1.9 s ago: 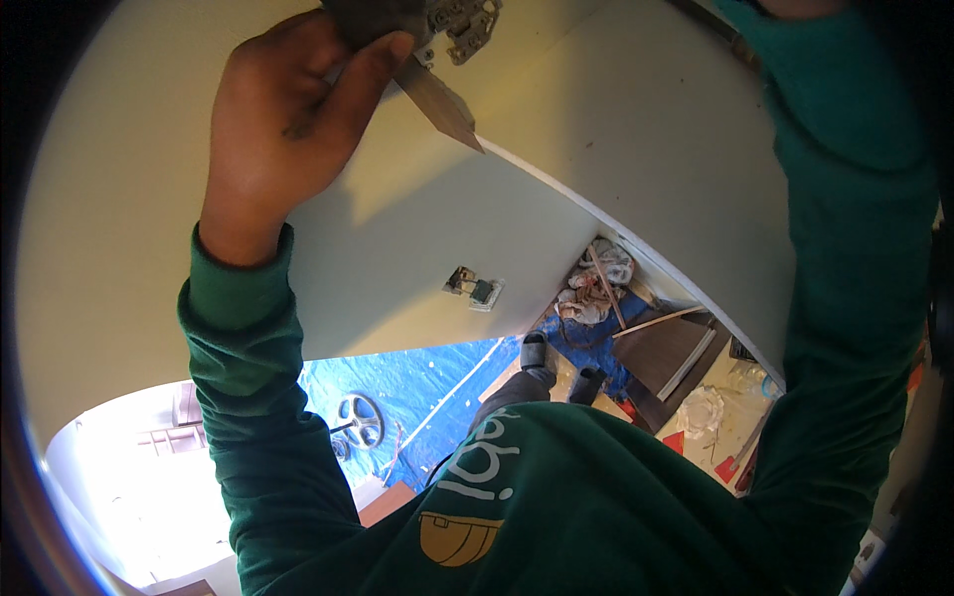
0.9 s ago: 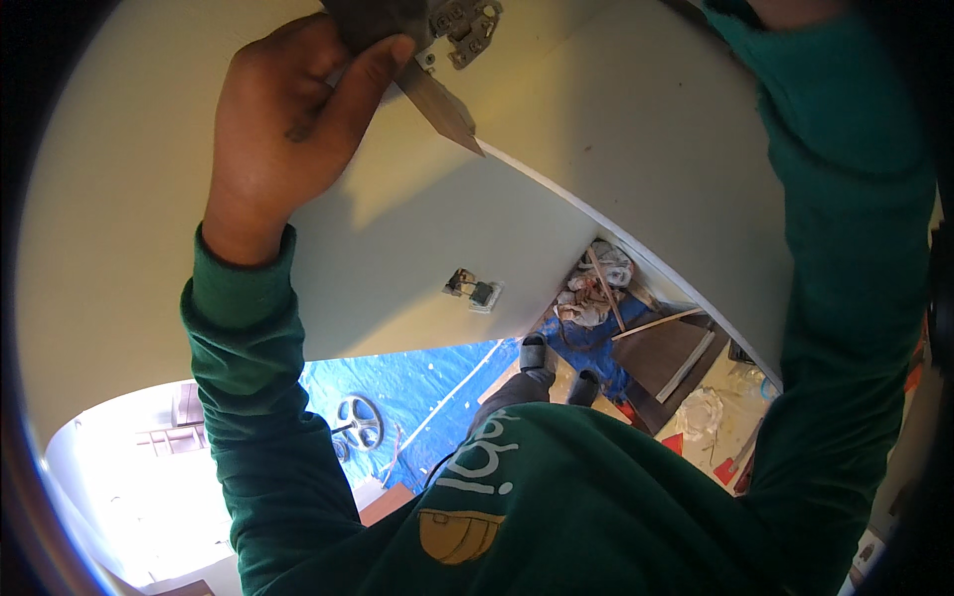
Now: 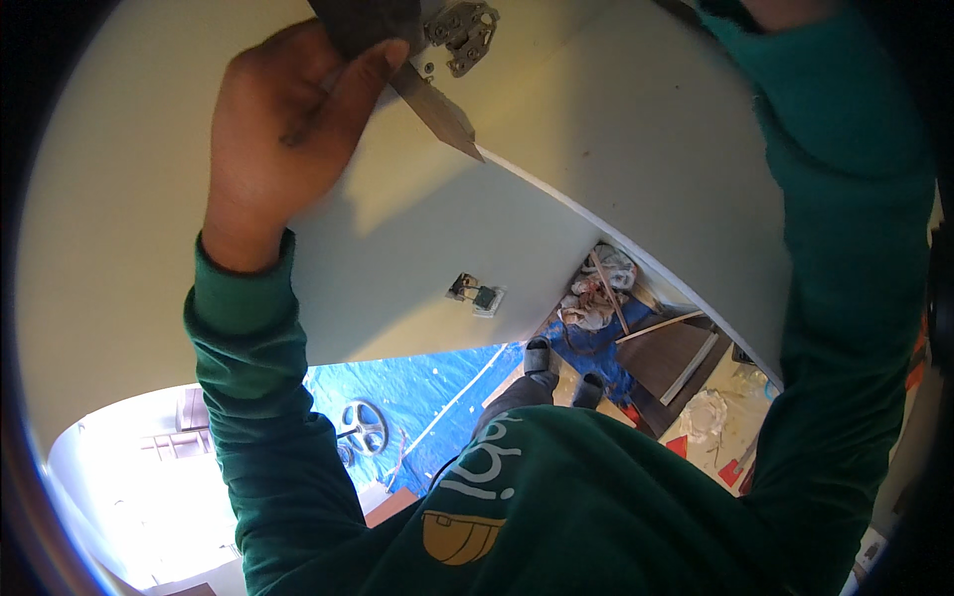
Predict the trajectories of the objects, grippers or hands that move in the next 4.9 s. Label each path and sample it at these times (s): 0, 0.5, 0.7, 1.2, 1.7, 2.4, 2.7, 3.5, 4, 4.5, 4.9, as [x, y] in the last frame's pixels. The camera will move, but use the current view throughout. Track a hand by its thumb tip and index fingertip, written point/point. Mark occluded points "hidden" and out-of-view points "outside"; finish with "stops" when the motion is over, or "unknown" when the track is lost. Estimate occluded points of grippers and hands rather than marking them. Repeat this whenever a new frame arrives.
dark flat metal plane blade: [368, 21] [376, 25] outside [275, 246] [319, 286] [383, 304] [391, 302] [408, 299] [408, 299] [411, 295] [337, 243]
left hand: [399, 66]/[392, 60] [406, 79]/[400, 65] [392, 54]/[380, 55] [329, 239]/[330, 220] [370, 286]/[369, 267] [417, 301]/[421, 294] [430, 302]/[434, 292] [447, 309]/[451, 296] [447, 306]/[454, 294] [457, 300]/[451, 288] [421, 229]/[402, 219]

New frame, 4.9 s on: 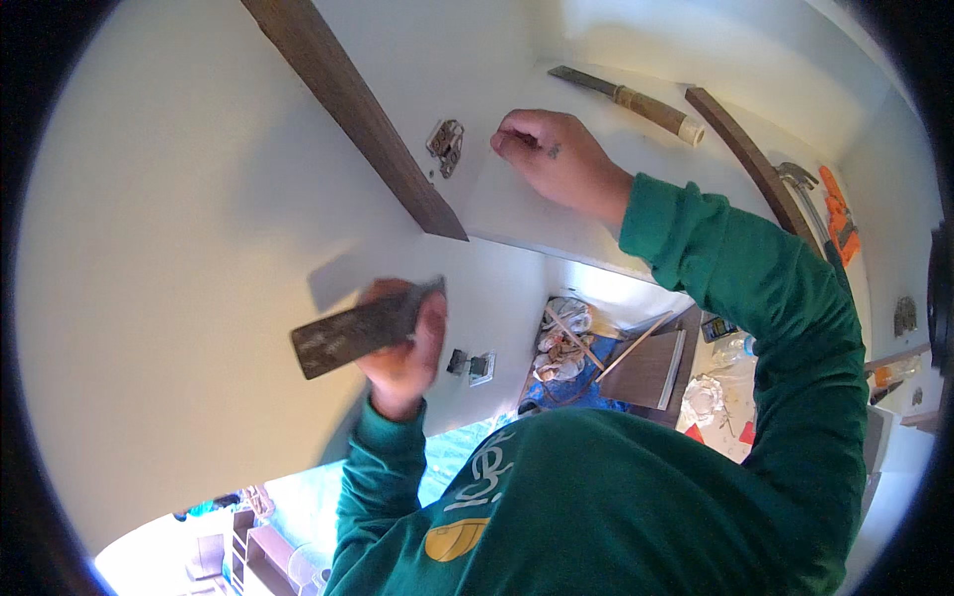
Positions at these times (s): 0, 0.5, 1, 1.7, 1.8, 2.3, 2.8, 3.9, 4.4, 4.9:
dark flat metal plane blade: [367, 329] [344, 257] [343, 242] [343, 243] [343, 244] [347, 245] [341, 244] [342, 227] [346, 224] [340, 248]
left hand: [434, 303]/[419, 297] [409, 212]/[399, 204] [411, 207]/[398, 200] [411, 197]/[403, 205] [412, 197]/[405, 206] [413, 196]/[408, 208] [409, 197]/[405, 205] [410, 191]/[403, 197] [415, 188]/[403, 192] [400, 213]/[393, 212]
right hand: [495, 141]/[506, 145] [483, 149]/[499, 158] [479, 148]/[497, 157] [478, 153]/[491, 161] [477, 151]/[493, 160] [475, 150]/[493, 159] [472, 154]/[481, 156] [467, 154]/[476, 159] [471, 147]/[486, 154] [471, 150]/[481, 160]

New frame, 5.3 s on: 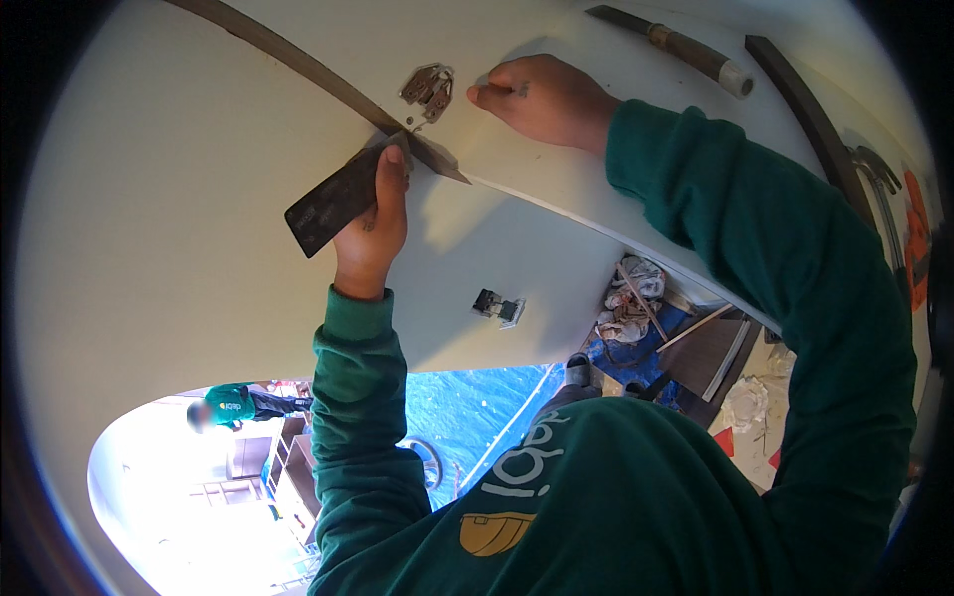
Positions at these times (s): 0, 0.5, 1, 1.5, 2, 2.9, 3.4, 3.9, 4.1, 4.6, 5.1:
dark flat metal plane blade: [343, 197] [334, 186] [332, 170] [334, 160] [322, 177] [341, 163] [339, 164] [335, 171] [333, 171] [347, 170] [347, 162]

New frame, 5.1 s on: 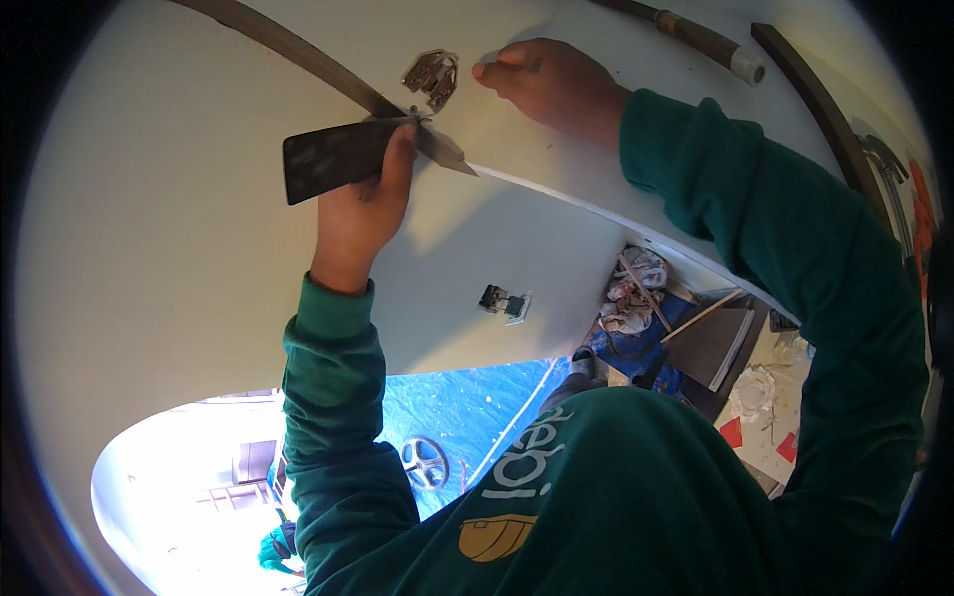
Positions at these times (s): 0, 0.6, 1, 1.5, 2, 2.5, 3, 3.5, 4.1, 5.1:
dark flat metal plane blade: [346, 156] [362, 140] [359, 160] [347, 181] [351, 163] [346, 169] [358, 159] [357, 177] [349, 174] [365, 210]
left hand: [409, 134]/[410, 138] [417, 127]/[415, 131] [413, 135]/[414, 134] [407, 146]/[405, 151] [413, 134]/[412, 143] [414, 141]/[409, 147] [418, 131]/[417, 145] [412, 148]/[413, 155] [415, 144]/[414, 151] [411, 177]/[410, 182]
right hand: [471, 77]/[504, 90] [487, 66]/[513, 89] [481, 72]/[512, 85] [482, 73]/[512, 86] [484, 80]/[509, 88] [470, 86]/[497, 94] [474, 77]/[507, 97] [471, 83]/[498, 91] [464, 92]/[493, 94] [479, 86]/[515, 104]

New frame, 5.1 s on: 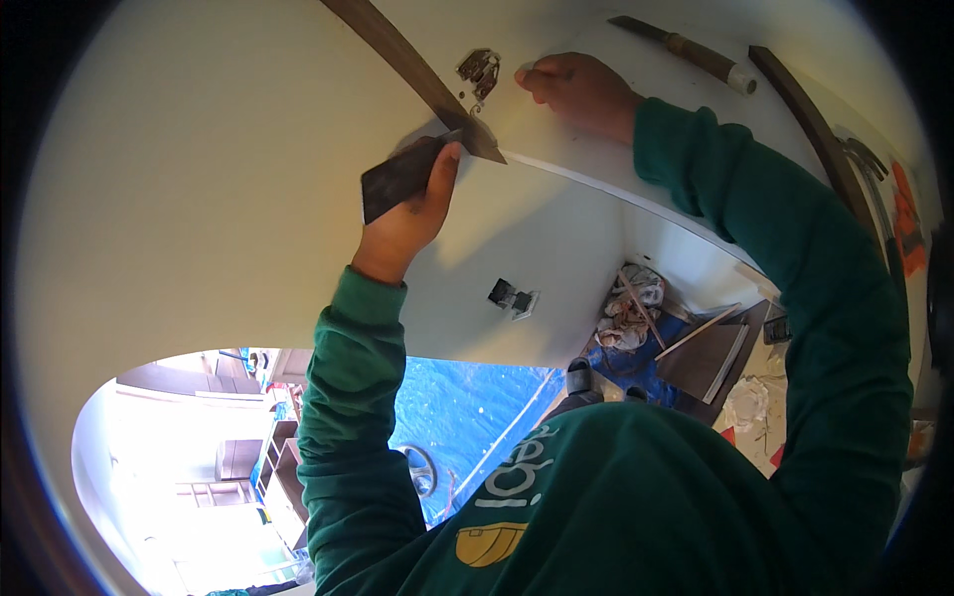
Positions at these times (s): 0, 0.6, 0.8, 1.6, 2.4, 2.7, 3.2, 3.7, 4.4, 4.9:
dark flat metal plane blade: [405, 174] [423, 219] [430, 221] [410, 171] [411, 154] [399, 147] [401, 137] [398, 128] [406, 124] [416, 113]
left hand: [452, 149]/[449, 155] [459, 182]/[450, 193] [465, 187]/[454, 192] [455, 143]/[455, 149] [459, 114]/[455, 111] [447, 120]/[448, 117] [452, 129]/[452, 119] [449, 135]/[448, 130] [459, 126]/[458, 124] [465, 122]/[467, 115]
right hand: [516, 80]/[543, 100] [515, 138]/[483, 106] [516, 143]/[483, 108] [516, 101]/[520, 95] [378, 129]/[400, 112] [395, 147]/[395, 132] [395, 139]/[398, 120] [404, 119]/[405, 101] [405, 118]/[424, 99] [408, 108]/[427, 90]

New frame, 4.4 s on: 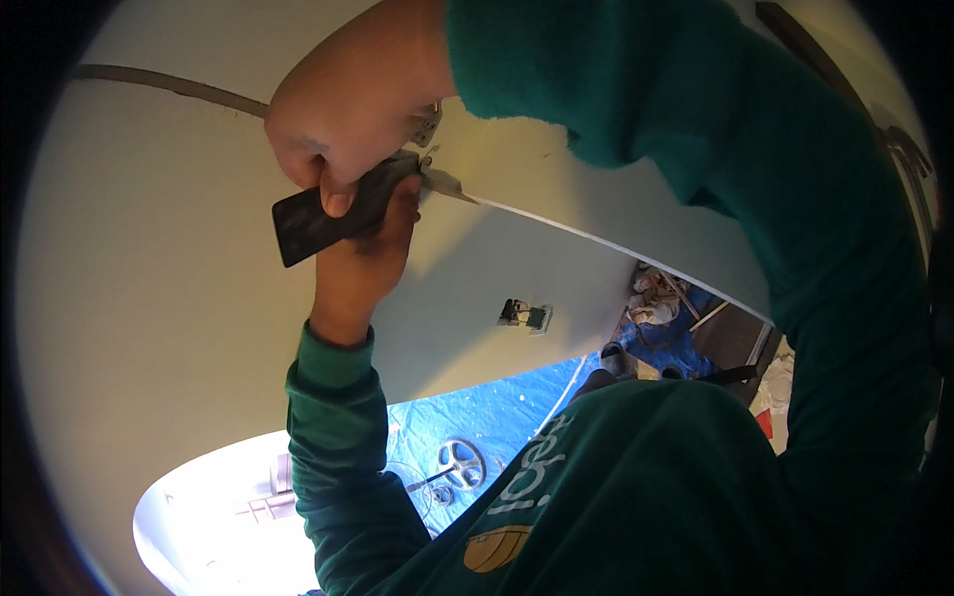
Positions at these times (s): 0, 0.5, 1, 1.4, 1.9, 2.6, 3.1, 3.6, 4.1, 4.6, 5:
dark flat metal plane blade: [346, 207] [355, 190] [337, 219] [350, 225] [348, 219] [357, 214] [349, 232] [356, 234] [360, 234] [362, 219] [368, 214]
right hand: [334, 214]/[354, 177] [335, 200]/[357, 164] [328, 216]/[350, 191] [336, 243]/[349, 204] [325, 254]/[347, 205] [332, 248]/[357, 209] [331, 259]/[353, 216] [355, 230]/[363, 221] [360, 229]/[364, 227] [360, 214]/[362, 208] [356, 219]/[357, 213]

